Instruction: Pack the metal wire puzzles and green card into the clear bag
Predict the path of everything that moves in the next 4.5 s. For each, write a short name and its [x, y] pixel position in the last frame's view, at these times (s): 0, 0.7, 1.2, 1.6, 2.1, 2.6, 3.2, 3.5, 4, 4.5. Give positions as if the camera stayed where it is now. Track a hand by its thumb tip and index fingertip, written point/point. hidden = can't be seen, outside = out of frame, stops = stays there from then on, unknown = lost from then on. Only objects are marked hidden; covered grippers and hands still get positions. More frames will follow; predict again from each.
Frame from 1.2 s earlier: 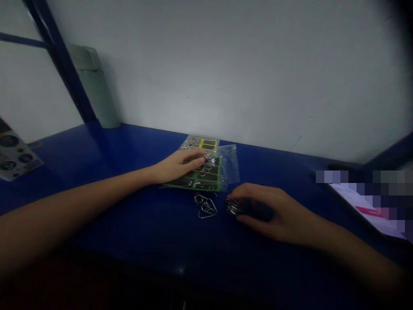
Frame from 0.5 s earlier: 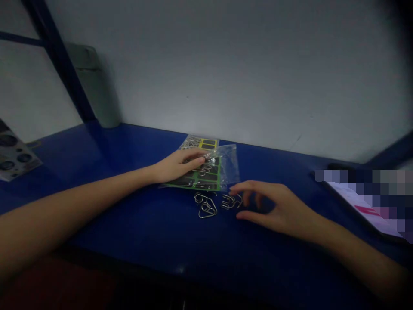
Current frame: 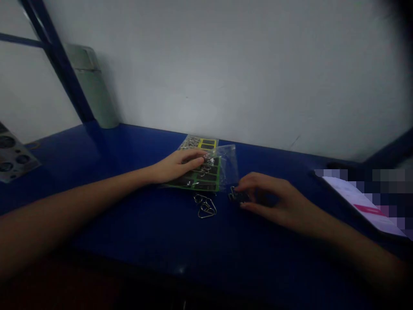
clear plastic bag with green card: [205, 170] [211, 182] [202, 163] [203, 163] [202, 164] [203, 164] [200, 166] [201, 167] [201, 168] [201, 173]
small interlocked metal wire puzzle: [235, 194] [219, 174] hidden hidden hidden hidden hidden hidden hidden hidden
small bent metal wire piece: [212, 195] [212, 195] [212, 195] [217, 185] [234, 188] [240, 194] [240, 202] [238, 205] [240, 190] [228, 171]
left hand: [204, 161]/[210, 158] [211, 169]/[219, 163] [200, 151]/[206, 150] [200, 152]/[207, 151] [201, 153]/[208, 151] [201, 154]/[208, 152] [201, 156]/[207, 154] [202, 156]/[207, 154] [201, 158]/[208, 154] [205, 162]/[212, 159]
right hand: [243, 205]/[236, 194] [237, 188]/[230, 187] [232, 203]/[218, 190] [233, 198]/[219, 189] [241, 195]/[227, 177] [244, 200]/[229, 181] [245, 197]/[228, 175] [243, 200]/[223, 189] [248, 186]/[231, 178] [241, 181]/[232, 180]

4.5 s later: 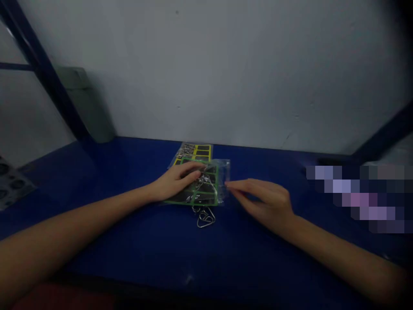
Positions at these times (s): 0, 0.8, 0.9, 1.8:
heart-shaped metal wire puzzle: [205, 217] [205, 217] [205, 215] [209, 206]
left hand: [201, 174]/[208, 169] [195, 168]/[201, 164] stops
right hand: [236, 191]/[227, 190] [228, 206]/[224, 209] [221, 226]/[215, 226] [223, 210]/[207, 210]

